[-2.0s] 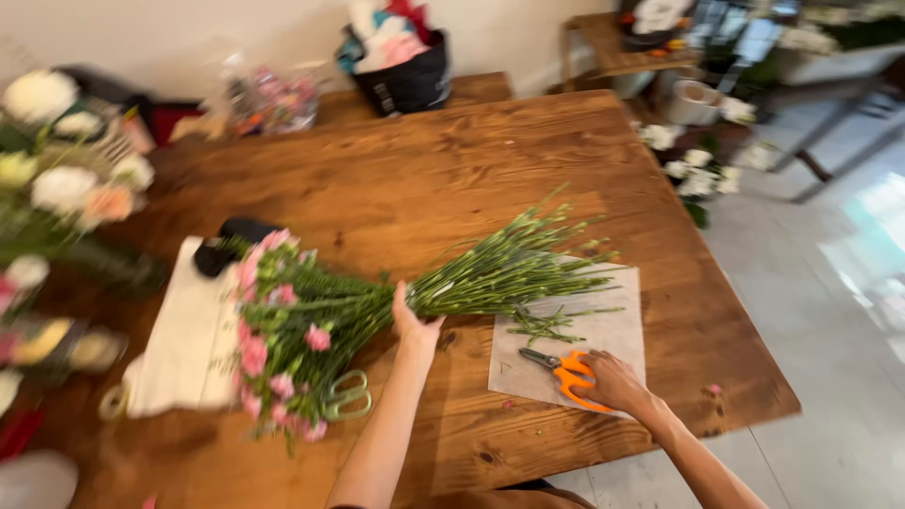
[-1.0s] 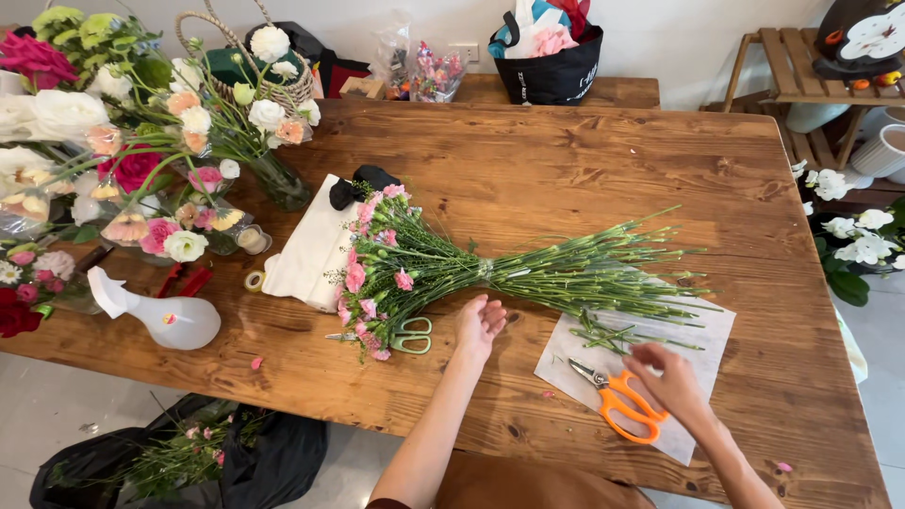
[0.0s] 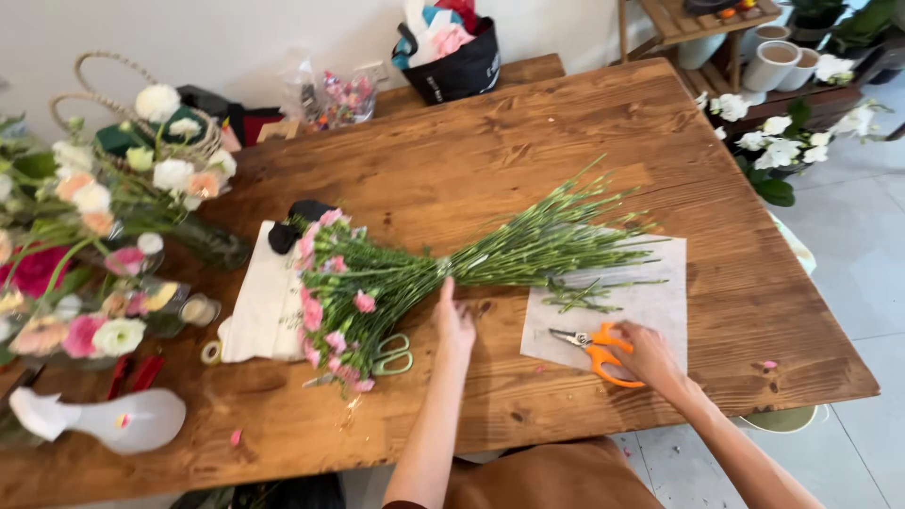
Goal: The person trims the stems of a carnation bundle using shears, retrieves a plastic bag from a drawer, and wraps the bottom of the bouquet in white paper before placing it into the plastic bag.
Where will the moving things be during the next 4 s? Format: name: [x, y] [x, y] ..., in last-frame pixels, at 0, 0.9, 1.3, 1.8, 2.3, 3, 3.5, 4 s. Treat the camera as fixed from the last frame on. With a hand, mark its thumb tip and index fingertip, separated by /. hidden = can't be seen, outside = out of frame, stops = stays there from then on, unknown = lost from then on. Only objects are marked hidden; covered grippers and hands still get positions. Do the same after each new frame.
bundle of pink carnations: [441, 267] [433, 254] [441, 260] [449, 268] [453, 271] [454, 275] stops
orange-handled shears: [600, 349] [603, 333] [604, 317] [588, 311] [596, 310] [597, 319] [597, 304] [609, 308]
left hand: [451, 272]/[444, 291] [429, 236]/[436, 240] [435, 246]/[445, 252] [447, 253]/[459, 259] [452, 255]/[464, 264] stops
right hand: [609, 353]/[611, 330] [601, 359]/[595, 325] [598, 302]/[576, 331] [582, 298]/[558, 320] [583, 296]/[569, 325] [596, 305]/[566, 331] [581, 292]/[566, 318] [581, 305]/[581, 322]

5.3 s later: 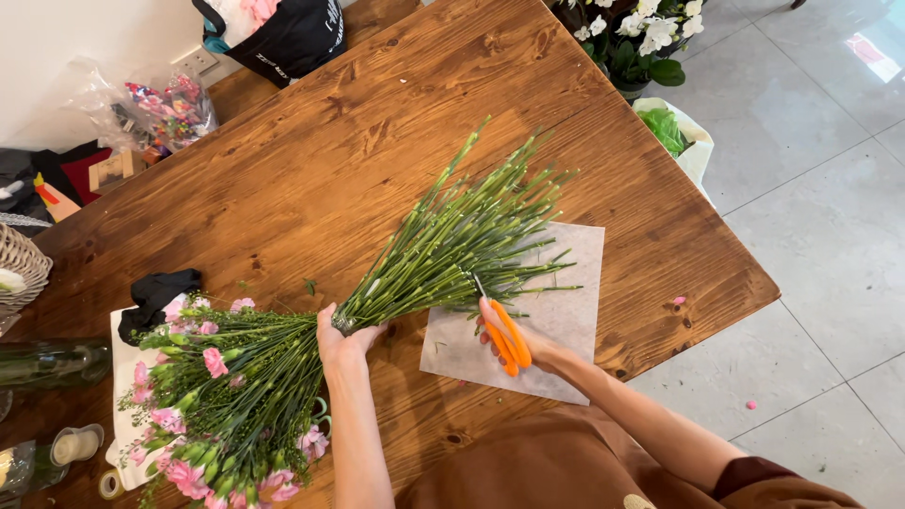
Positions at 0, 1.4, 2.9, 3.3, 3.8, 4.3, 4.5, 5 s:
bundle of pink carnations: [337, 321] [323, 326] [323, 330] [325, 332] [325, 332] [321, 335] [323, 336] [343, 326]
orange-handled shears: [496, 324] [495, 326] [507, 321] [495, 317] [506, 329] [485, 316] [487, 316] [542, 348]
left hand: [336, 300]/[358, 301] [321, 309]/[345, 311] [323, 309]/[353, 317] [326, 310]/[354, 317] [326, 306]/[356, 315] [322, 318]/[349, 325] [323, 320]/[350, 328] [335, 305]/[347, 308]
right hand: [483, 309]/[480, 329] [475, 307]/[474, 334] [495, 329]/[482, 336] [473, 322]/[478, 324] [485, 332]/[492, 343] [465, 318]/[462, 324] [467, 307]/[466, 317] [538, 370]/[546, 337]

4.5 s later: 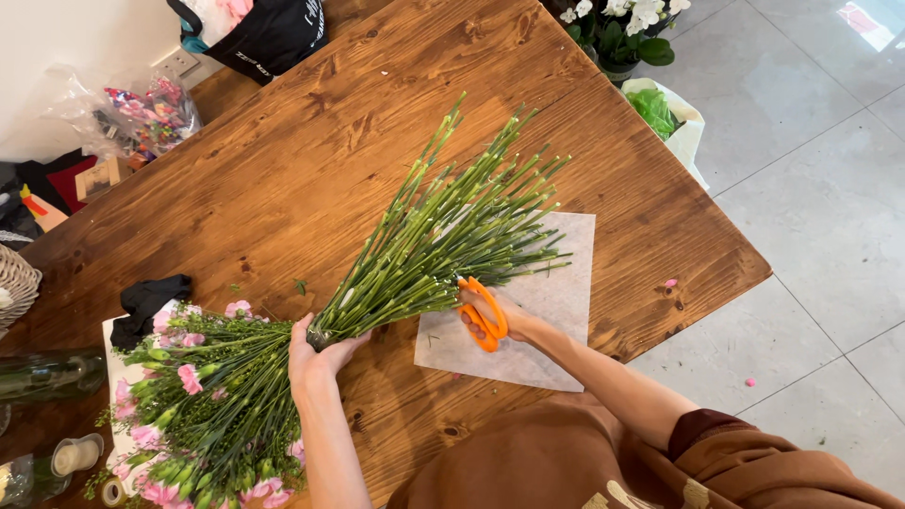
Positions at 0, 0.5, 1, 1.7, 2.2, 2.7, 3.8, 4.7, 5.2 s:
bundle of pink carnations: [314, 335] [334, 325] [339, 329] [339, 336] [336, 332] [335, 331] [333, 333] [336, 335] [328, 334]
orange-handled shears: [477, 307] [534, 336] [540, 303] [506, 325] [503, 331] [499, 328] [507, 322] [496, 316] [502, 335]
left hand: [312, 319]/[341, 325] [324, 304]/[337, 306] [330, 313]/[334, 313] [330, 325]/[330, 320] [331, 324]/[329, 317] [329, 323]/[328, 319] [325, 321]/[327, 319] [330, 324]/[332, 324] [322, 326]/[324, 316]
right hand: [456, 300]/[456, 309] [531, 359]/[538, 325] [519, 326]/[524, 295] [487, 324]/[495, 324] [492, 322]/[497, 355] [489, 308]/[489, 354] [498, 304]/[504, 349] [475, 314]/[504, 340] [483, 331]/[489, 354]

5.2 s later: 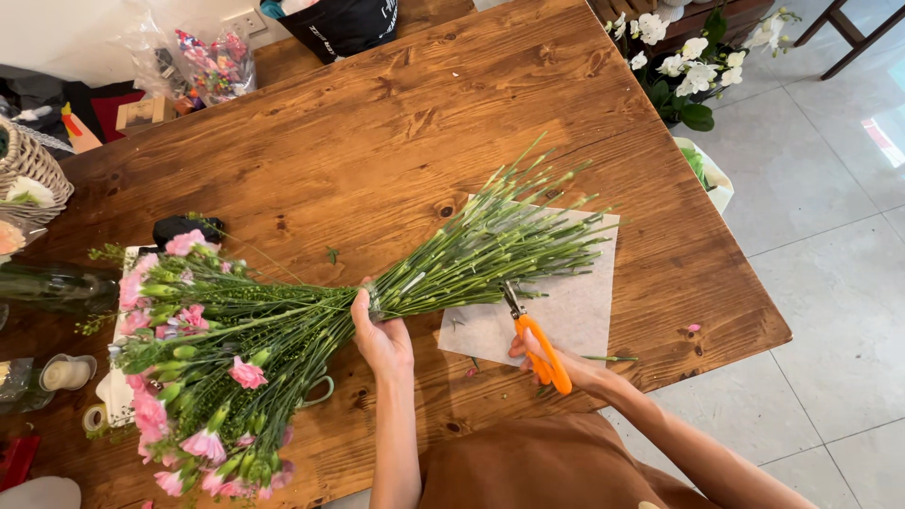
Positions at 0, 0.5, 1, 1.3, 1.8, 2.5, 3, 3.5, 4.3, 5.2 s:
orange-handled shears: [533, 339] [536, 332] [544, 344] [538, 333] [535, 329] [535, 336] [531, 318] [530, 325] [524, 331] [532, 335]
left hand: [364, 292]/[365, 283] [376, 289]/[375, 273] [376, 290]/[371, 275] [385, 288]/[375, 272] [380, 291]/[373, 272] [381, 297]/[372, 278] [386, 301]/[375, 280] [378, 296]/[375, 286] [375, 304]/[375, 284] [355, 302]/[358, 289]
right hand: [520, 330]/[513, 357] [523, 320]/[528, 359] [540, 332]/[527, 364] [529, 327]/[520, 346] [521, 326]/[531, 350] [528, 327]/[517, 356] [514, 318]/[527, 342] [520, 343]/[534, 360] [518, 315]/[512, 355] [521, 332]/[526, 364]

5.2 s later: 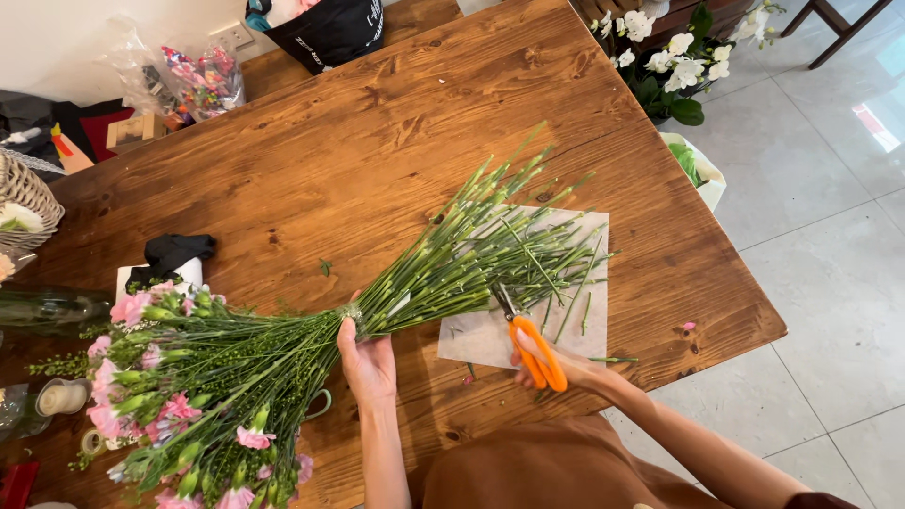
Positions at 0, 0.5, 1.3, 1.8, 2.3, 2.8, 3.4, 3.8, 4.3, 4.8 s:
orange-handled shears: [527, 339] [522, 322] [517, 322] [523, 330] [513, 317] [518, 328] [523, 334] stops
left hand: [348, 314]/[350, 301] [357, 318]/[360, 305] [362, 316]/[363, 291] [350, 319]/[353, 298] [351, 323]/[352, 306] [359, 318]/[361, 309] [365, 318]/[366, 313] [357, 319]/[355, 312] [365, 321]/[358, 303] [367, 323]/[358, 301]
right hand: [517, 337]/[523, 368] [501, 323]/[522, 349] [501, 320]/[510, 348] [517, 318]/[512, 362] [494, 311]/[499, 342] [500, 322]/[520, 356] [518, 355]/[532, 368] [513, 345]/[526, 371] [520, 333]/[518, 354] [515, 331]/[520, 362]

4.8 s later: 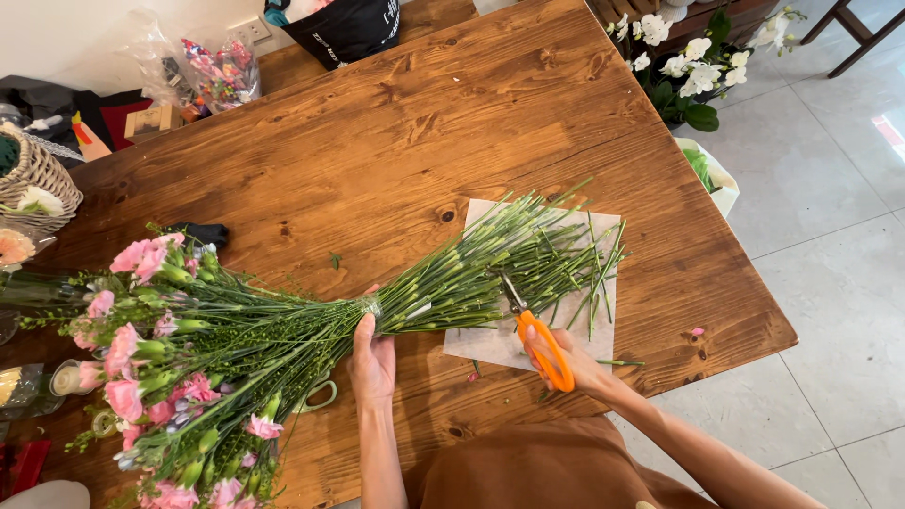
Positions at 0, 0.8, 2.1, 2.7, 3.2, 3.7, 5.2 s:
bundle of pink carnations: [368, 312] [374, 310] [381, 314] [383, 308] [386, 310] [379, 313] [383, 320]
orange-handled shears: [534, 336] [534, 337] [545, 328] [550, 333] [541, 324] [553, 327] [555, 319]
left hand: [374, 317]/[366, 294] [381, 319]/[354, 295] [397, 337]/[362, 303] [397, 330]/[363, 297] [404, 332]/[369, 298] [396, 335]/[364, 303] [408, 347]/[378, 311]
right hand: [522, 330]/[525, 362] [532, 326]/[529, 363] [535, 311]/[526, 351] [541, 316]/[547, 361] [530, 313]/[530, 351] [550, 309]/[542, 355] [555, 311]/[535, 342]

